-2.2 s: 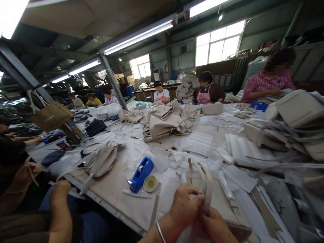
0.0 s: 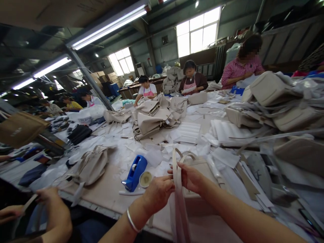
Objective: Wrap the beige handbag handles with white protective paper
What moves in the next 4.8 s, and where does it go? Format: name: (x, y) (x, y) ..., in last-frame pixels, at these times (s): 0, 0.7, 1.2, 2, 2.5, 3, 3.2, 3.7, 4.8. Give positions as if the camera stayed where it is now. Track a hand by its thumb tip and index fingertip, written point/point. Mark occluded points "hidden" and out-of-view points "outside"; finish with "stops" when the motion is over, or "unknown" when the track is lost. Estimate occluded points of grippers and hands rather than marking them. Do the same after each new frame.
beige handbag with handles: (198, 190) (199, 188) (201, 185) (195, 179) (198, 179) stops
long white protective paper strip: (177, 209) (178, 201) (180, 191) (176, 174) (179, 171) (180, 170) (181, 169) (182, 168) (180, 171)
left hand: (174, 188)/(173, 193) (177, 175)/(177, 177) (178, 165)/(179, 167) (179, 156)/(179, 157) (176, 159)/(177, 158) (175, 156)/(176, 157) (175, 156)/(175, 157) (178, 152)/(179, 153) (186, 158)/(186, 160)

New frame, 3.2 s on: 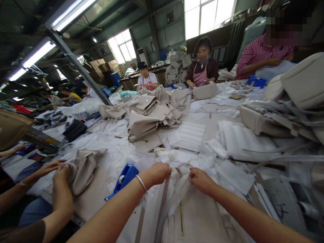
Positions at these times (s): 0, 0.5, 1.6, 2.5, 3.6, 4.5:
beige handbag with handles: (196, 217) (196, 216) (197, 212) (199, 207) (208, 215) (209, 230)
long white protective paper strip: (175, 198) (176, 196) (174, 194) (180, 189) (195, 203) (184, 227)
left hand: (168, 177)/(168, 178) (173, 171)/(174, 172) (183, 177)/(184, 178) (173, 181)/(172, 183) (196, 185)/(202, 193) (185, 164)/(194, 174)
right hand: (192, 180)/(190, 182) (191, 178)/(191, 180) (196, 177)/(194, 178) (206, 176)/(203, 178) (198, 179)/(198, 185) (180, 196)/(178, 199)

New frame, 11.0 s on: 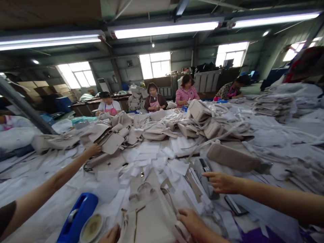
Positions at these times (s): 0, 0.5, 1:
long white protective paper strip: (170, 213) (164, 206) hidden
right hand: (182, 211)/(180, 213) (216, 184)/(209, 177) (219, 181)/(212, 180)

